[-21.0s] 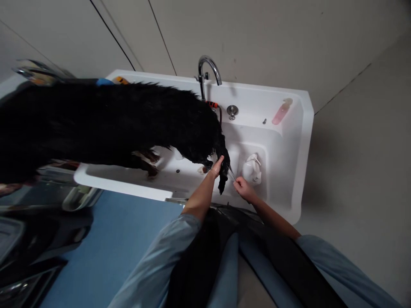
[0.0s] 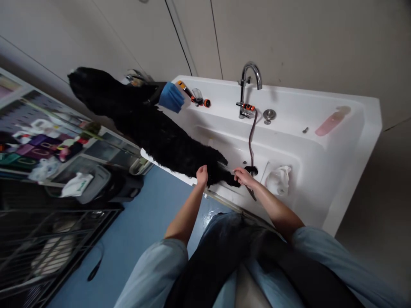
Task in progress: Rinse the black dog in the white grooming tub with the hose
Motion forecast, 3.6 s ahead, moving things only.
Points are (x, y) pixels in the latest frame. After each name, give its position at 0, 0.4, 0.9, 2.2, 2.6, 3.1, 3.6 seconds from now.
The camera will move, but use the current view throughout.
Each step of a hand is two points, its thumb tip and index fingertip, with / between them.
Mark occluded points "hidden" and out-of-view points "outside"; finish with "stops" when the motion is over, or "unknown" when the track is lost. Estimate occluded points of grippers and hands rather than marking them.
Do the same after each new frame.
dark rinsing hose: (251, 190) (245, 188) (236, 185) (207, 179) (210, 181) (199, 172) (216, 186)
left hand: (205, 167)/(207, 167) (201, 167)/(200, 158) (197, 161)/(200, 156) (191, 140)/(196, 138) (187, 143)/(195, 139) (182, 173)/(183, 170) (195, 141)/(196, 134)
right hand: (233, 173)/(233, 172) (226, 171)/(226, 170) (218, 169)/(220, 168) (197, 160)/(203, 158) (199, 159)/(203, 158) (182, 139)/(187, 137) (203, 161)/(205, 162)

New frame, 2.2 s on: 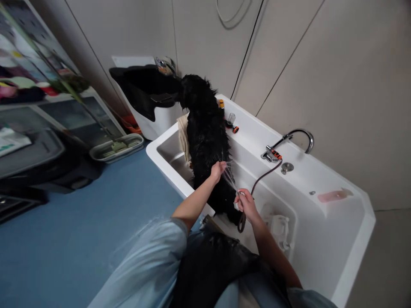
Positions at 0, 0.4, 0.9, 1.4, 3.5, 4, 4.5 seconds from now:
dark rinsing hose: (243, 221) (248, 225) (241, 212) (248, 231) (252, 217) (257, 220) (258, 213)
left hand: (219, 162)/(226, 163) (214, 164)/(222, 163) (196, 194)/(197, 191) (225, 165)/(226, 158) (231, 196)/(228, 186) (223, 194)/(225, 187) (211, 164)/(208, 154)
right hand: (238, 194)/(238, 192) (242, 196)/(240, 193) (235, 169)/(235, 167) (239, 197)/(237, 195) (246, 194)/(245, 192) (248, 186)/(247, 185) (249, 180)/(246, 180)

